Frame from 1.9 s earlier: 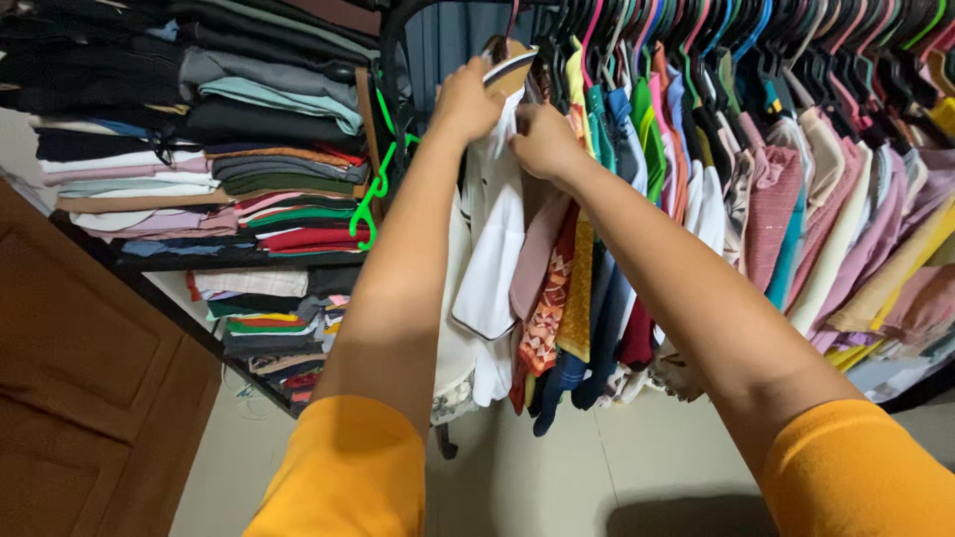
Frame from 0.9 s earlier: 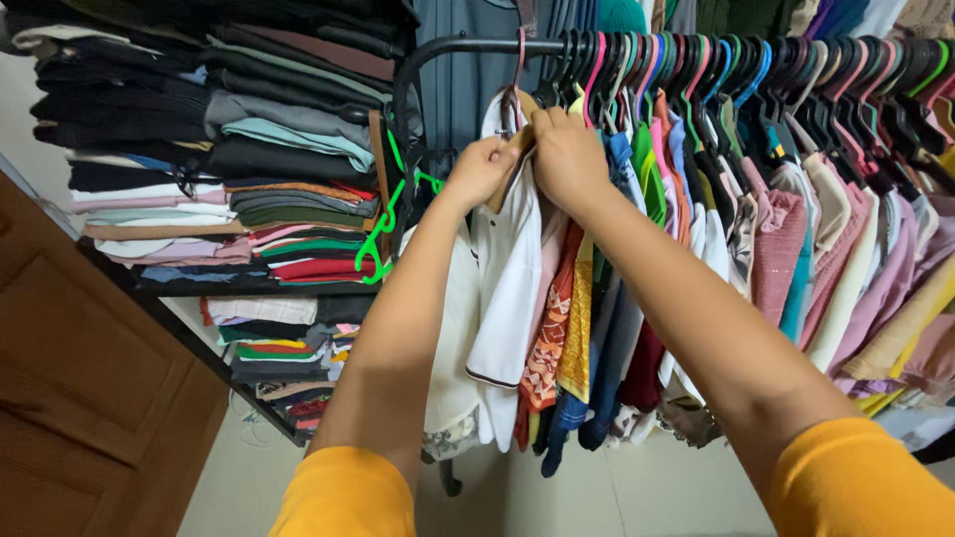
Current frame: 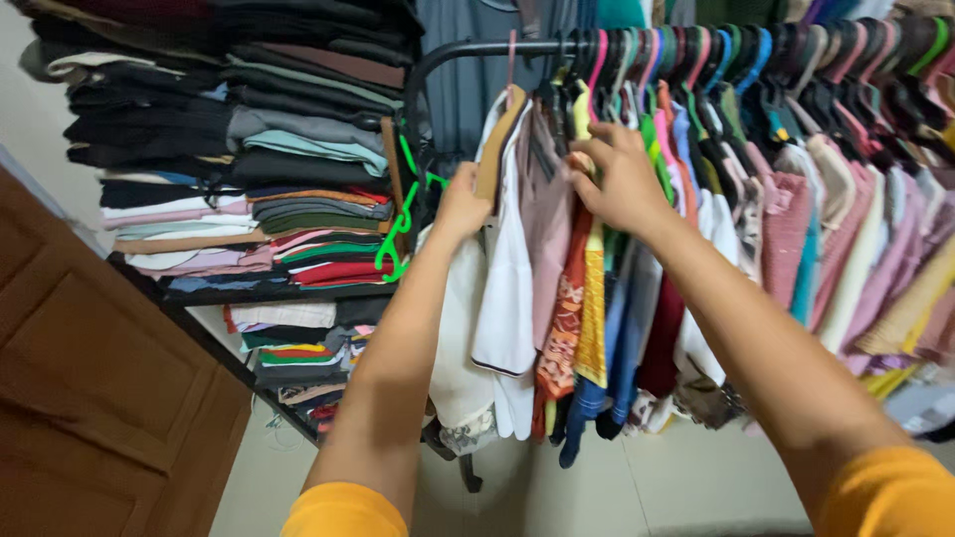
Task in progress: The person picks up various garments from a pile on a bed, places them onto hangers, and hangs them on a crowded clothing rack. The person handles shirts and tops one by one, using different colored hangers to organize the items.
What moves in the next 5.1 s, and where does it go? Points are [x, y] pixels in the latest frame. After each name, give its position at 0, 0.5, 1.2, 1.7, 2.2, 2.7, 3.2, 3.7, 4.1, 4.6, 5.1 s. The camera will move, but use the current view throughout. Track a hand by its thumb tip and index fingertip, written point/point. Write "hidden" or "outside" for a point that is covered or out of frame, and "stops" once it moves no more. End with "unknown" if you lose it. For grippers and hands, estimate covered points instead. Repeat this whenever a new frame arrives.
left hand: [490, 179]/[483, 167] [536, 386]/[522, 371] outside outside outside outside outside outside outside outside outside
right hand: [576, 176]/[576, 148] [687, 368]/[692, 340] outside outside outside outside unknown

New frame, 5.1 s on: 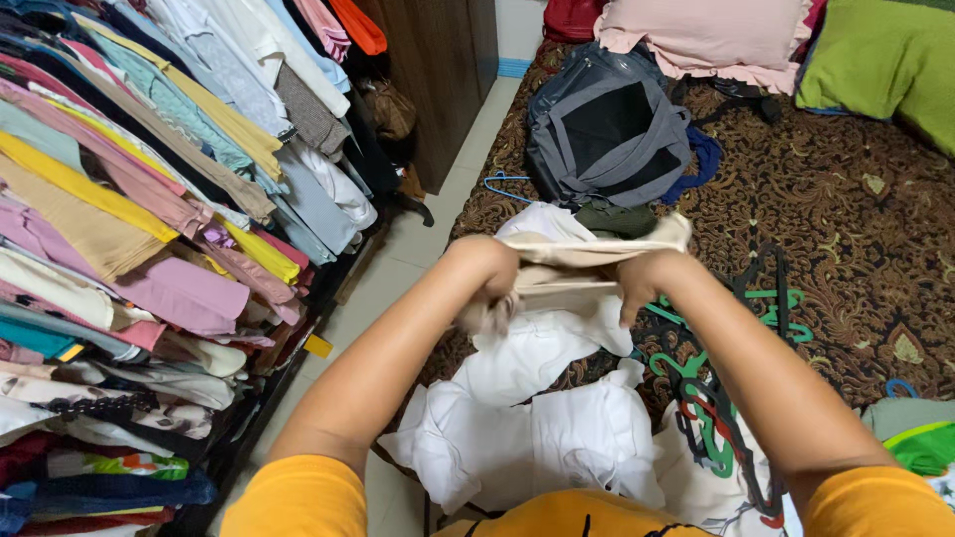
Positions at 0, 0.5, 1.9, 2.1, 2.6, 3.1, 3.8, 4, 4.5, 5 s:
beige top with white trim: [567, 272] [565, 298] [507, 234] [481, 238] [551, 269] [519, 336] [531, 327] [547, 288] [528, 276] [546, 231]
left hand: [499, 296]/[496, 292] [525, 190]/[551, 194] [504, 179]/[502, 150] [538, 186]/[542, 165] [505, 253]/[505, 247] [497, 267]/[492, 254] [522, 305]/[491, 278] [494, 276]/[490, 269] [493, 154]/[508, 151] [474, 158]/[436, 130]
right hand: [628, 330]/[632, 297] [632, 173]/[626, 173] [665, 142]/[685, 128] [517, 210]/[537, 163] [584, 173]/[578, 155] [536, 268]/[511, 242] [538, 242]/[526, 248] [602, 183]/[569, 182] [536, 273]/[532, 237] [652, 182]/[644, 164]

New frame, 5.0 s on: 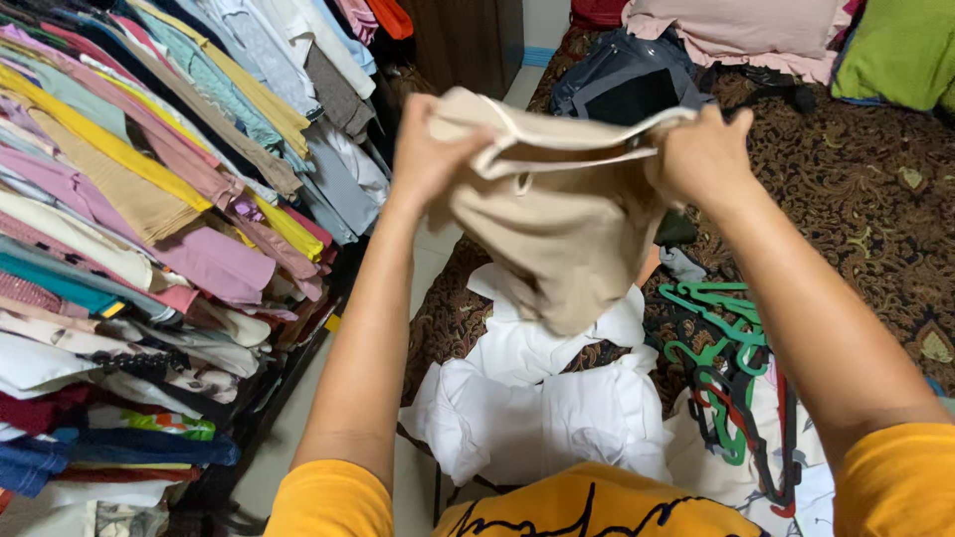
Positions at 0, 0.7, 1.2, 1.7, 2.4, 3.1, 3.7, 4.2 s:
beige top with white trim: [555, 209] [670, 262] [686, 274] [665, 256] [654, 237] [657, 234] [648, 228] [576, 234]
black plastic hanger: [783, 294] [783, 294] [783, 294] [783, 294] [772, 264] [769, 198] [746, 90] [614, 141]
left hand: [489, 135]/[453, 108] [590, 210]/[585, 181] [603, 206]/[592, 197] [623, 144]/[612, 148] [653, 174]/[645, 175] [648, 150]/[638, 156] [624, 119]/[614, 129] [477, 122]/[472, 124]
right hand: [666, 169]/[659, 151] [728, 145]/[718, 163] [778, 201]/[756, 200] [739, 235]/[732, 231] [748, 271]/[735, 266] [765, 216]/[761, 212] [736, 139]/[741, 132] [630, 151]/[625, 155]

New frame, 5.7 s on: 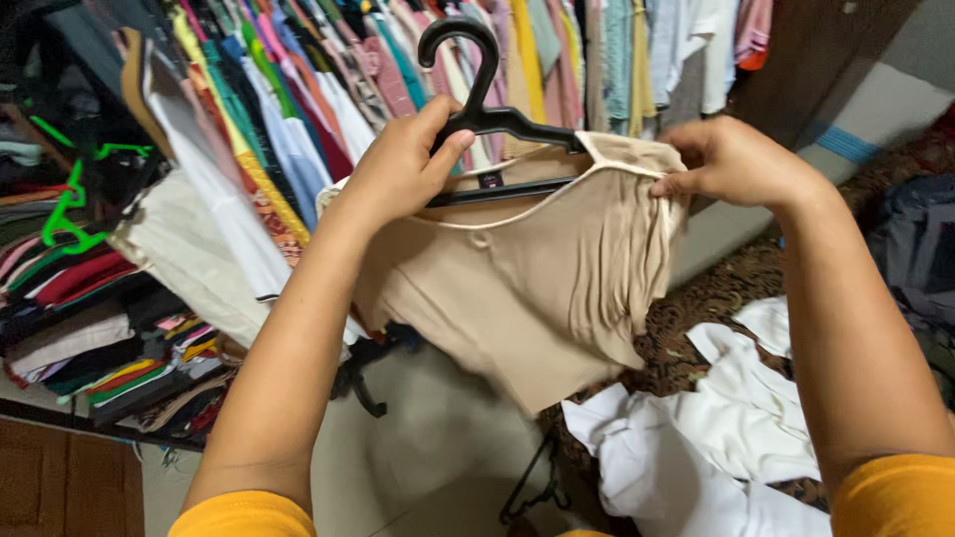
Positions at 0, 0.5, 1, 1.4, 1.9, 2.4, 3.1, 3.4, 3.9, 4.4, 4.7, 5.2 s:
beige top with white trim: [522, 276] [456, 262] [446, 249] [424, 215] [428, 208] [503, 250] [536, 265] [541, 273] [539, 279] [480, 257] [463, 237] [398, 236]
black plastic hanger: [480, 127] [407, 116] [403, 115] [400, 50] [438, 47] [477, 91] [503, 129] [497, 129] [442, 102] [404, 69] [363, 53] [329, 72]
left hand: [469, 136]/[453, 125] [398, 128]/[389, 105] [407, 129]/[402, 109] [574, 339]/[578, 299] [553, 270]/[520, 255] [528, 242]/[522, 231] [429, 141]/[433, 127] [351, 75]/[340, 52] [348, 86]/[343, 74] [327, 83]/[303, 63] [272, 90]/[262, 68] [221, 90]/[213, 65]
right hand: [655, 194]/[655, 169] [577, 164]/[565, 125] [474, 141]/[458, 70] [428, 68]/[412, 70] [463, 73]/[453, 69] [503, 117]/[489, 119] [528, 137]/[532, 149] [541, 161]/[519, 162] [490, 125]/[457, 103] [443, 93]/[422, 76] [386, 67]/[375, 66] [335, 88]/[331, 85]

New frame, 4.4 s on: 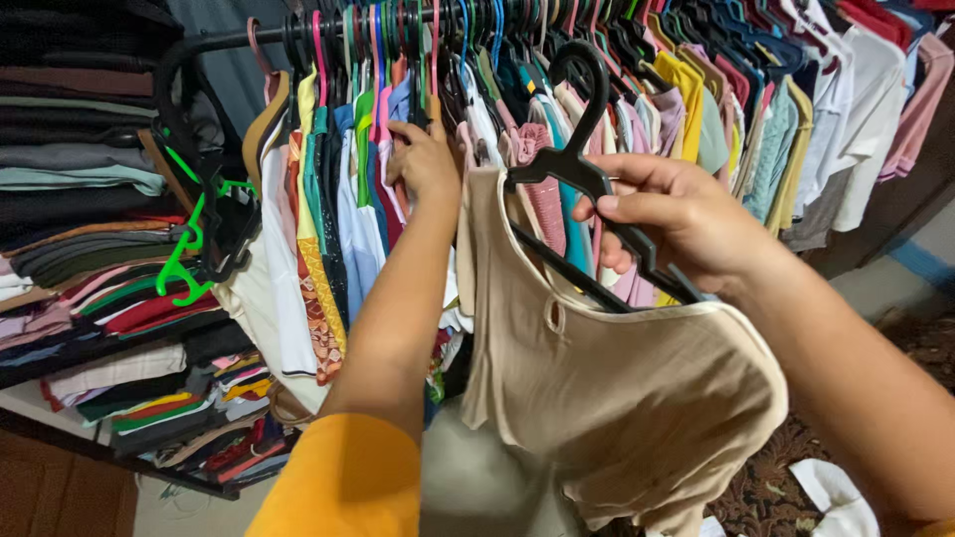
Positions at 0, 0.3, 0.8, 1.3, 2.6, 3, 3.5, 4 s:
beige top with white trim: [612, 373] [583, 338] [492, 310] [446, 248] [431, 251] [446, 271] [430, 243] [431, 222]
black plastic hanger: [575, 172] [521, 140] [451, 134] [423, 42] [411, 105] stops
left hand: [440, 144]/[421, 123] [384, 143]/[379, 122] [341, 141]/[338, 117] [364, 151]/[362, 126] [417, 304]/[420, 274] [414, 293]/[416, 285] [439, 307]/[444, 304] [421, 250]/[401, 241]
right hand: [610, 200]/[581, 175] [542, 160]/[523, 153] [461, 159]/[454, 153] [430, 32]/[429, 30] [457, 296]/[453, 290] [477, 307]/[468, 303] [454, 321]/[455, 301] [519, 388]/[526, 384]

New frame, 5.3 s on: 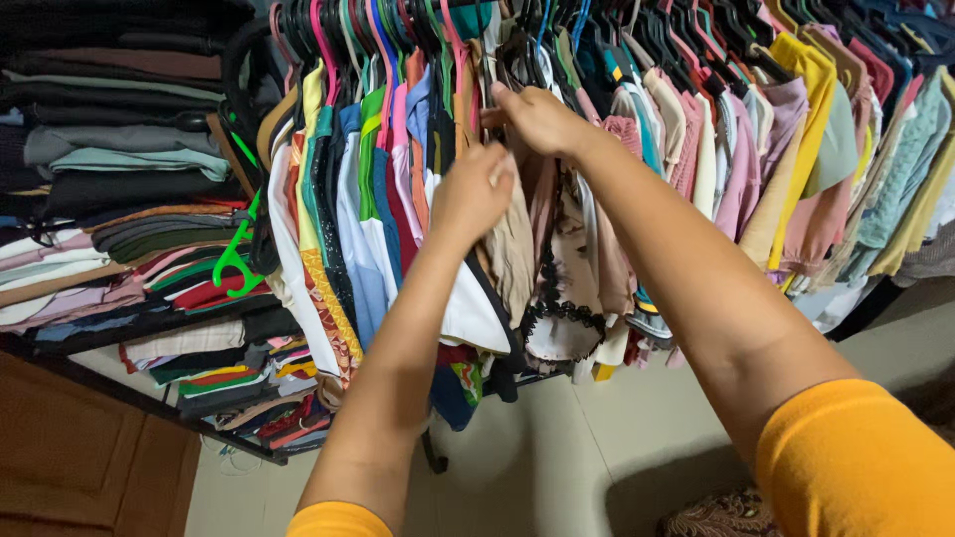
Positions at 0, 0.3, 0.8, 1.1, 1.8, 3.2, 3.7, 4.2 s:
beige top with white trim: [510, 239] [510, 223] [524, 233] [532, 237] hidden hidden hidden hidden
black plastic hanger: [489, 82] [489, 82] [497, 84] [503, 96] hidden hidden hidden hidden
left hand: [503, 173]/[500, 160] [503, 114]/[496, 102] [513, 160]/[524, 134] [509, 168]/[503, 137] [507, 137]/[488, 107] outside outside/[753, 532] outside
right hand: [495, 90]/[490, 120] [507, 123]/[510, 118] [513, 126]/[528, 117] [540, 127]/[542, 115] [571, 156]/[579, 126] outside outside outside

